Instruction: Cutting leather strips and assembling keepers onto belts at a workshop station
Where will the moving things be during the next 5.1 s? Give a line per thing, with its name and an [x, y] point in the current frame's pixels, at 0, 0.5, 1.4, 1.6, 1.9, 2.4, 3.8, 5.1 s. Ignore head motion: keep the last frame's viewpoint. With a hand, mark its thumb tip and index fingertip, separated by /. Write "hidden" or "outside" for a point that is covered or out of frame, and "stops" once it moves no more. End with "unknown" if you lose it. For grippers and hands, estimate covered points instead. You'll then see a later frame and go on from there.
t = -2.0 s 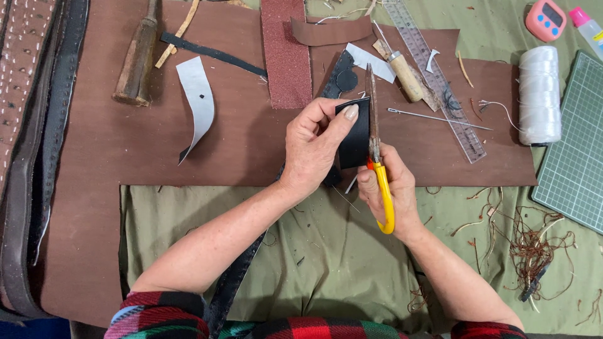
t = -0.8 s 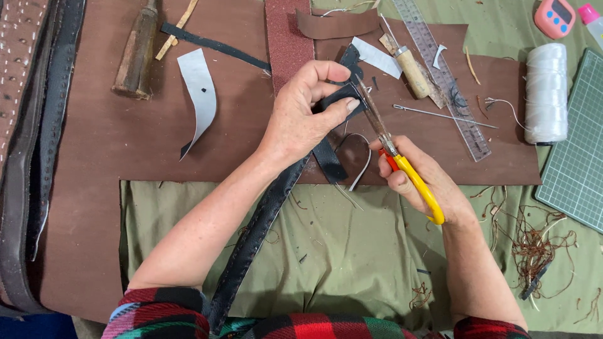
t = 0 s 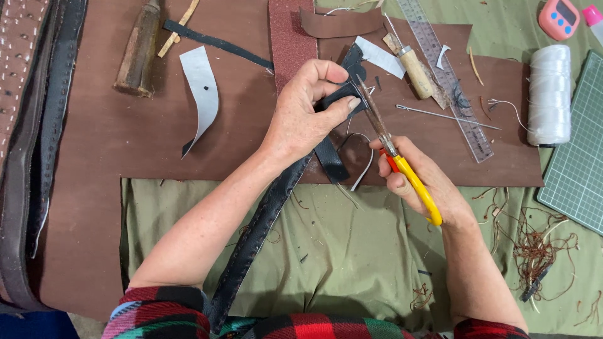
scissors with yellow and orange handles: [389, 147] [390, 147] [388, 146] [387, 145] [400, 131] [410, 141] [382, 141] [478, 118]
short black leather strip: [341, 98] [341, 96] [341, 97] [341, 98] [340, 101] [373, 135] [321, 61] [372, 109]
left hand: [353, 101]/[343, 82] [352, 99]/[343, 81] [353, 102]/[345, 83] [353, 102]/[344, 85] [350, 98]/[346, 74] [380, 112]/[369, 106] [353, 94]/[328, 62] [375, 147]/[354, 138]
right hand: [390, 170]/[373, 149] [388, 173]/[374, 146] [385, 169]/[372, 150] [379, 165]/[371, 153] [395, 154]/[383, 134] [375, 166]/[395, 128] [374, 165]/[370, 136] [492, 129]/[505, 118]

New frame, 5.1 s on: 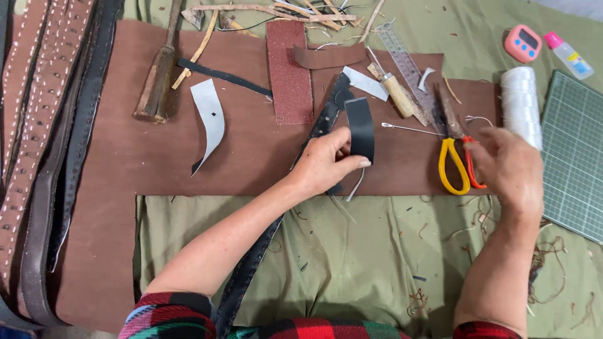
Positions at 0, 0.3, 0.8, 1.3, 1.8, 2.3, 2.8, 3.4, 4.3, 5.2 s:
short black leather strip: [360, 130] [368, 141] [380, 123] [391, 120] [401, 115] [397, 120] [403, 103] [390, 98] [380, 102] [365, 111]
long black stitched leather belt: [271, 227] [271, 227] [282, 202] [292, 187] [305, 201] [302, 201] [302, 203] [301, 207] [302, 205] [294, 213]
left hand: [365, 162]/[346, 155] [371, 172]/[358, 162] [334, 101]/[329, 97] [366, 95]/[354, 84] [383, 112]/[379, 103] [368, 115]/[368, 110] [373, 112]/[371, 107] [373, 118]/[372, 110] [376, 119]/[377, 110] [349, 126]/[353, 115]
right hand: [468, 144]/[480, 134] [388, 148]/[386, 136] [382, 125]/[381, 121] [394, 124]/[395, 122] [399, 119]/[402, 107] [407, 119]/[401, 102] [413, 114]/[410, 101] [387, 115]/[409, 87] [388, 111]/[402, 83] [377, 115]/[388, 103]

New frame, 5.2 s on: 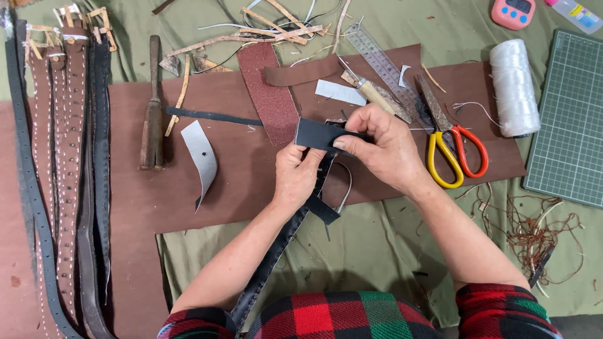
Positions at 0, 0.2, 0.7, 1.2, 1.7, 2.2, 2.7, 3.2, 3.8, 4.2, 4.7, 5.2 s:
short black leather strip: [328, 137] [328, 143] [332, 138] [355, 137] [352, 133] stops
long black stitched leather belt: [289, 228] [289, 227] [289, 229] [283, 228] [287, 214] [282, 230] [280, 231] [283, 228] [283, 229] stops
short black leather strip: [322, 209] [322, 209] [322, 209] [322, 209] [321, 177] [341, 126] [335, 137] [334, 135] [336, 132] [333, 131] [332, 132] [329, 134]
left hand: [323, 144]/[324, 134] [325, 143]/[328, 138] [329, 146]/[330, 141] [305, 126]/[309, 116] [309, 125]/[311, 117] [327, 142]/[328, 130] [324, 144]/[327, 132] [323, 143]/[319, 128] [325, 147]/[317, 131] [323, 149]/[313, 132] [329, 155]/[314, 134] [327, 158]/[312, 137]
right hand: [338, 140]/[346, 127] [336, 144]/[346, 115] [336, 137]/[341, 121] [363, 139]/[373, 119] [328, 190]/[319, 172] [346, 134]/[344, 114] [338, 128]/[337, 114] [338, 126]/[340, 115] [342, 120]/[343, 111] [339, 121]/[342, 111] [341, 122]/[343, 112] [337, 126]/[336, 112]

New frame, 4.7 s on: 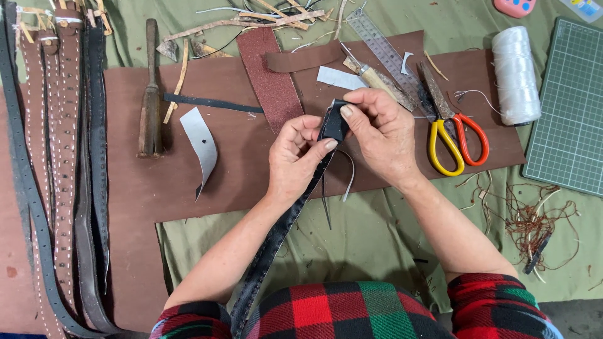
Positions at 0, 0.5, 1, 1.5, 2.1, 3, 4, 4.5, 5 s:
short black leather strip: [335, 119] [332, 121] [331, 122] [329, 125] [328, 129] [327, 123] [319, 126] [320, 126] [327, 124]
left hand: [333, 141]/[317, 120] [331, 144]/[316, 123] [329, 144]/[314, 123] [328, 147]/[316, 120] [329, 151]/[323, 131] [326, 145]/[320, 132] [324, 136]/[323, 125] [316, 135]/[314, 125] [305, 134]/[309, 126]
right hand: [345, 107]/[348, 96] [342, 110]/[342, 97] [340, 113]/[342, 100] [337, 115]/[341, 102] [337, 118]/[339, 106] [327, 131]/[328, 126] [329, 132]/[323, 126] [330, 134]/[328, 128] [332, 134]/[331, 130]

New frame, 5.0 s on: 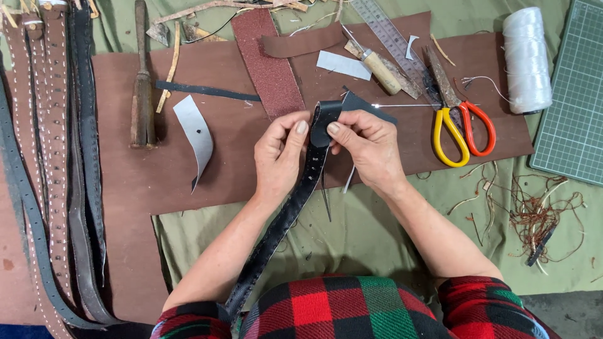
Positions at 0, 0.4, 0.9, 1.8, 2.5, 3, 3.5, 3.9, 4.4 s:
short black leather strip: [326, 114] [326, 114] [324, 113] [315, 118] [319, 118] [317, 119] [314, 118] [315, 117] [319, 117]
left hand: [303, 125]/[307, 116] [315, 138]/[309, 137] [311, 137]/[308, 139] [304, 107]/[306, 103] [319, 134]/[313, 122] [317, 130]/[312, 121] [321, 131]/[316, 124] stops
right hand: [332, 124]/[330, 120] [331, 124]/[330, 122] [328, 123]/[328, 121] [321, 131]/[321, 128] [325, 128]/[323, 125] stops

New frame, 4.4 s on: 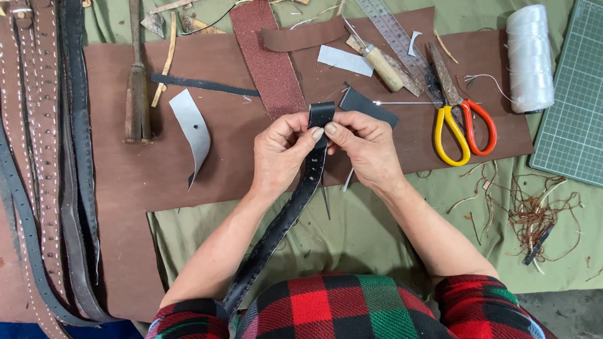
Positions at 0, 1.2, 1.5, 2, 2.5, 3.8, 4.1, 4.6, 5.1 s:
short black leather strip: [367, 105] [367, 105] [367, 105] [382, 112] [315, 96] [331, 126] [343, 129] stops
short black leather strip: [321, 114] [347, 121] [388, 146] [379, 136] [350, 116] [348, 112] [345, 110] stops
left hand: [322, 128]/[317, 122] [316, 116]/[320, 110] [352, 118]/[334, 108] [375, 114]/[362, 112] [331, 117]/[320, 105] [325, 126]/[329, 113] [339, 126]/[332, 112] [330, 125]/[325, 110] [340, 125]/[333, 109]
right hand: [328, 123]/[325, 121] [351, 132]/[351, 129] [387, 155]/[385, 150] [380, 149]/[376, 145] [350, 129]/[348, 126] [344, 123]/[344, 125] [342, 125]/[342, 127] stops

